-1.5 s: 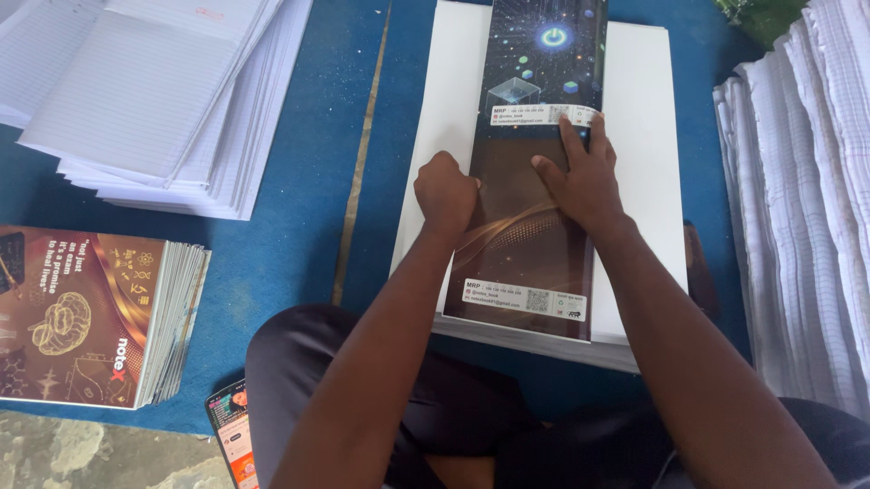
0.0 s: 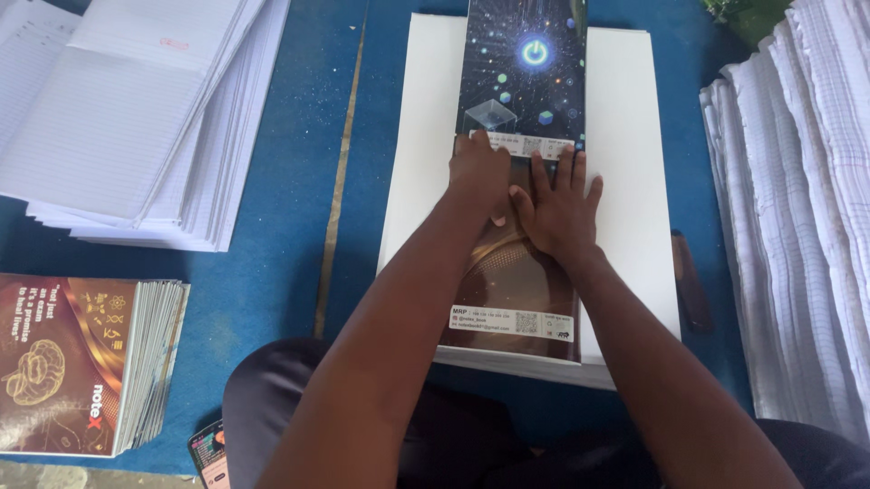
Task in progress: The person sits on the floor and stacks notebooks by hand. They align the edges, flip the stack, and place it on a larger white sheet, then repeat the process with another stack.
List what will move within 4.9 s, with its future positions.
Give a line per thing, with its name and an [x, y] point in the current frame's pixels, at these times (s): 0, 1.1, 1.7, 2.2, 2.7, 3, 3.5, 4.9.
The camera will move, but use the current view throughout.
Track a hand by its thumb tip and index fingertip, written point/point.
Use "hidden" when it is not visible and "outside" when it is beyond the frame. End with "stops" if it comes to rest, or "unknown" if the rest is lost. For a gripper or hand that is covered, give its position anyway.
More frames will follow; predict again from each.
dark wooden creasing block: [689, 281] [689, 281] [710, 244] [574, 185] [583, 170] [581, 124] [583, 64] [581, 125]
left hand: [498, 223]/[497, 160] [494, 226]/[498, 134] [494, 226]/[498, 137] [493, 226]/[498, 135] [493, 230]/[500, 137] [495, 231]/[501, 140] [497, 230]/[503, 139] [499, 223]/[501, 133]
right hand: [515, 192]/[539, 154] [668, 207]/[671, 192] [696, 244]/[710, 236] [580, 190]/[566, 160] [578, 184]/[573, 151] [578, 143]/[574, 110] [581, 86]/[583, 53] [577, 143]/[573, 111]

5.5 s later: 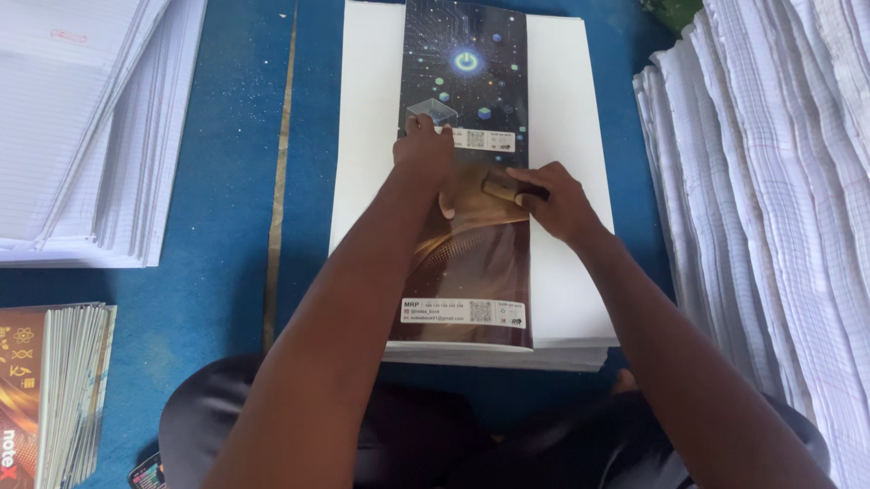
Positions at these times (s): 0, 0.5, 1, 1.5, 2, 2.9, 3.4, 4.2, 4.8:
printed notebook cover with pages: [462, 158] [463, 156] [464, 158] [461, 157] [458, 159] [462, 155] [467, 156] [468, 156] [324, 142]
dark wooden creasing block: [518, 192] [517, 260] [520, 312] [529, 350] [596, 261] [638, 234] [647, 272] stops
left hand: [445, 215]/[443, 124] [443, 210]/[442, 123] [443, 213]/[442, 122] [440, 214]/[440, 122] [435, 216]/[438, 121] [436, 216]/[442, 132] [443, 203]/[449, 192] [532, 214]/[495, 216] [256, 183]/[239, 131]
right hand: [520, 202]/[511, 170] [516, 263]/[506, 234] [517, 314]/[495, 291] [523, 349]/[494, 332] [576, 257]/[565, 228] [635, 230]/[643, 207] [538, 213]/[538, 208] [550, 196]/[508, 213] [534, 214]/[509, 224]

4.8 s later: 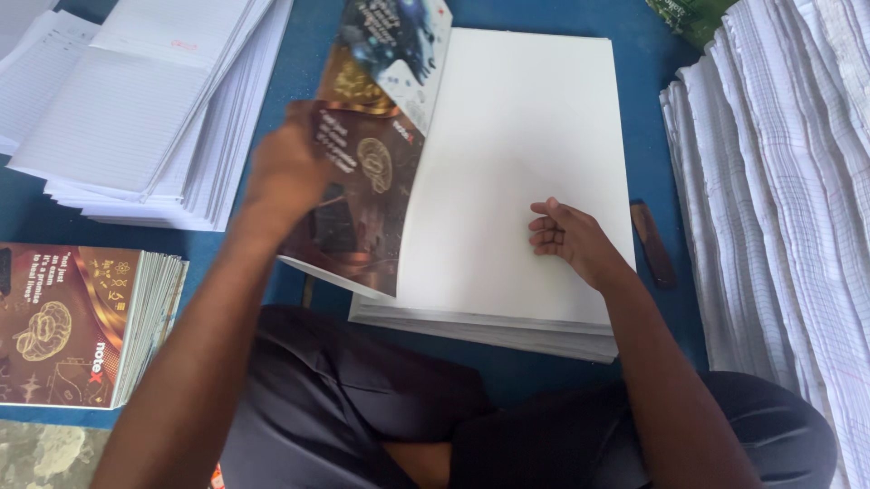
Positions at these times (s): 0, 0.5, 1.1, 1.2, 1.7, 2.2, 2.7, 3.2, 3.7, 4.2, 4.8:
printed notebook cover with pages: [375, 122] [311, 133] [302, 140] stops
printed notebook cover with pages: [506, 166] [506, 166] [506, 166] [506, 166] [506, 166] [496, 165] [502, 164] [508, 161] [502, 156] [510, 147] [541, 121]
left hand: [319, 153]/[310, 112] [235, 184]/[238, 162] [226, 201]/[222, 181] [227, 201]/[222, 183] [337, 197]/[333, 184] [398, 219]/[371, 195] [398, 220]/[370, 195] [398, 215]/[371, 195] [380, 204]/[371, 194] [397, 207]/[386, 206] [438, 208]/[430, 193]
right hand: [553, 199]/[531, 213] [544, 205]/[525, 215] [543, 207]/[527, 214] [543, 205]/[528, 214] [553, 210]/[545, 210] [600, 224]/[640, 214] [607, 217]/[637, 207] [627, 216]/[639, 210] [621, 218]/[629, 215] [642, 200]/[650, 186] [682, 140]/[650, 126]

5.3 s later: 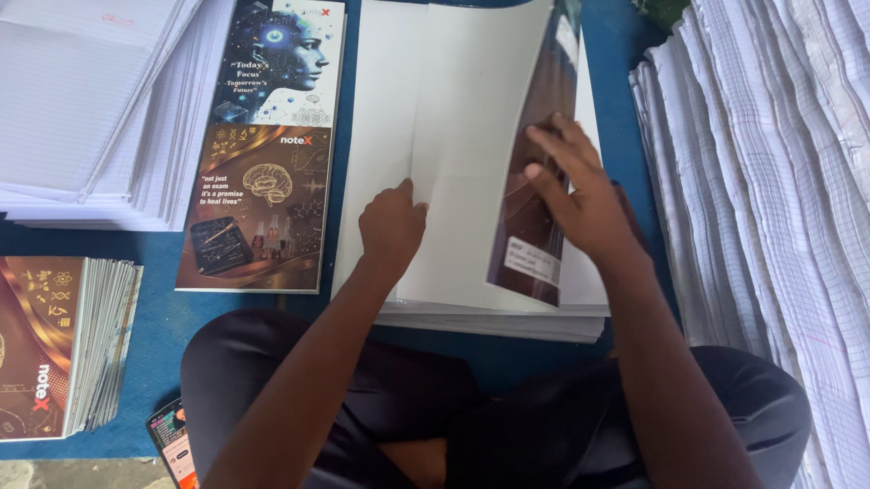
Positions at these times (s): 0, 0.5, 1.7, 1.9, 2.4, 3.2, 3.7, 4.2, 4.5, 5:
printed notebook cover with pages: [510, 141] [499, 120] [480, 121] [481, 123] [480, 126] [479, 132] stops
left hand: [425, 208]/[407, 197] [422, 210]/[426, 183] [431, 167]/[413, 169] [429, 170]/[403, 160] [424, 173]/[405, 167] [416, 170]/[410, 166] [446, 161]/[447, 153] [465, 196]/[472, 134] stops
right hand: [532, 171]/[534, 134] [466, 195]/[463, 165] [498, 141]/[524, 99] [493, 144]/[522, 101] [483, 154]/[513, 106] [481, 161]/[508, 120] [480, 167]/[506, 131] [493, 161]/[508, 135] [607, 168]/[615, 151] [641, 219]/[650, 213]

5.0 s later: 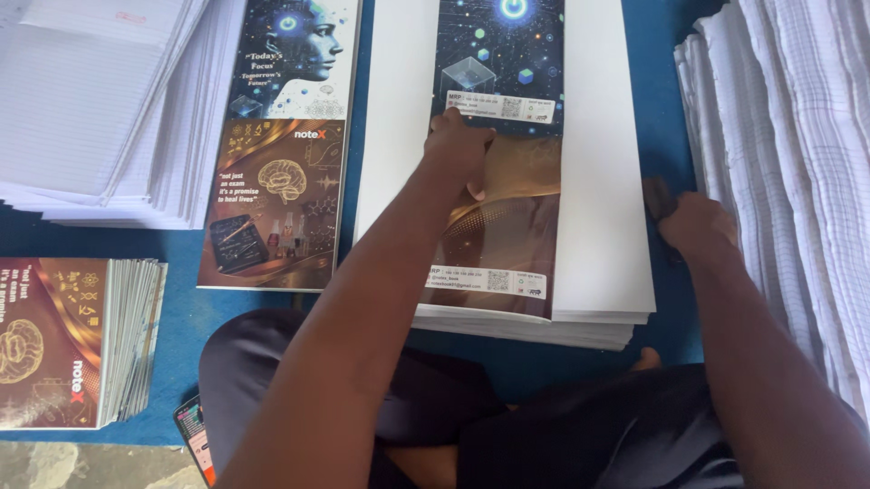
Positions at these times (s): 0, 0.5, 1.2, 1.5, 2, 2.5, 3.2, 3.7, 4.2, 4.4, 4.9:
dark wooden creasing block: [667, 217] [585, 149] [540, 161] [546, 124] [549, 65] [556, 15] [550, 8] [549, 67] [549, 146] [546, 175] [545, 232]
left hand: [475, 201]/[492, 133] [472, 201]/[485, 135] [475, 205]/[482, 121] [474, 206]/[483, 123] [474, 203]/[485, 121] [473, 200]/[483, 121] [474, 194]/[480, 121] [478, 191]/[485, 111] [481, 187]/[483, 115] stops
right hand: [668, 217]/[678, 210] [599, 165]/[586, 127] [550, 181]/[546, 148] [555, 140]/[552, 107] [558, 87]/[560, 54] [561, 41]/[569, 12] [557, 30]/[562, 2] [560, 83]/[557, 55] [559, 160]/[553, 130] [556, 187]/[551, 156] [558, 244]/[545, 216]

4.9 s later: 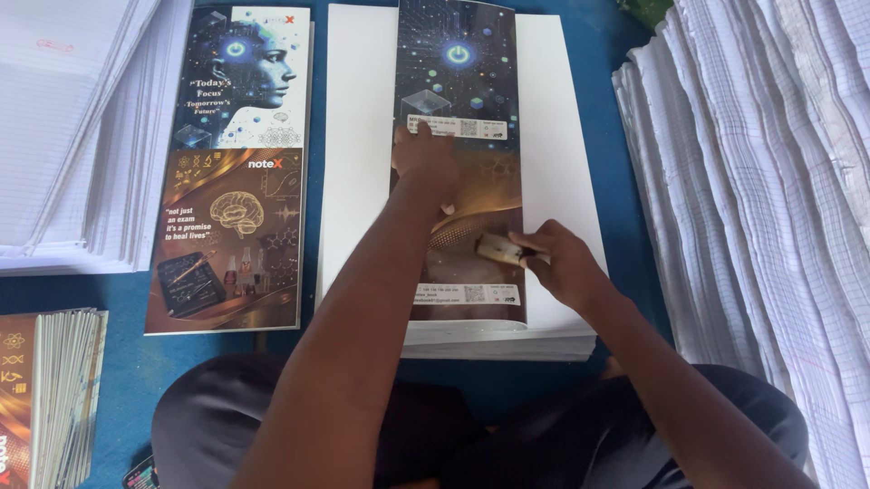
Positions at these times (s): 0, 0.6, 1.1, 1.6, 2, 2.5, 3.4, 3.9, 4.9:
printed notebook cover with pages: [458, 149] [461, 150] [456, 150] [455, 148] [461, 147] [462, 148] [451, 144] [342, 146] [225, 143]
dark wooden creasing block: [514, 253] [514, 307] [509, 338] [614, 221] [617, 230] [618, 242] stops
left hand: [447, 211]/[445, 142] [447, 213]/[449, 141] [444, 214]/[446, 144] [440, 212]/[444, 147] [444, 213]/[446, 145] [446, 202]/[443, 185] [506, 197]/[473, 176] [313, 158]/[294, 135] [140, 220]/[123, 192]
right hand: [527, 263]/[513, 237] [528, 316]/[506, 294] [520, 339]/[501, 330] [616, 220]/[621, 197] [632, 228]/[637, 205] [524, 214]/[533, 202] [547, 192]/[507, 213] [532, 203]/[506, 225] [523, 211]/[506, 224]

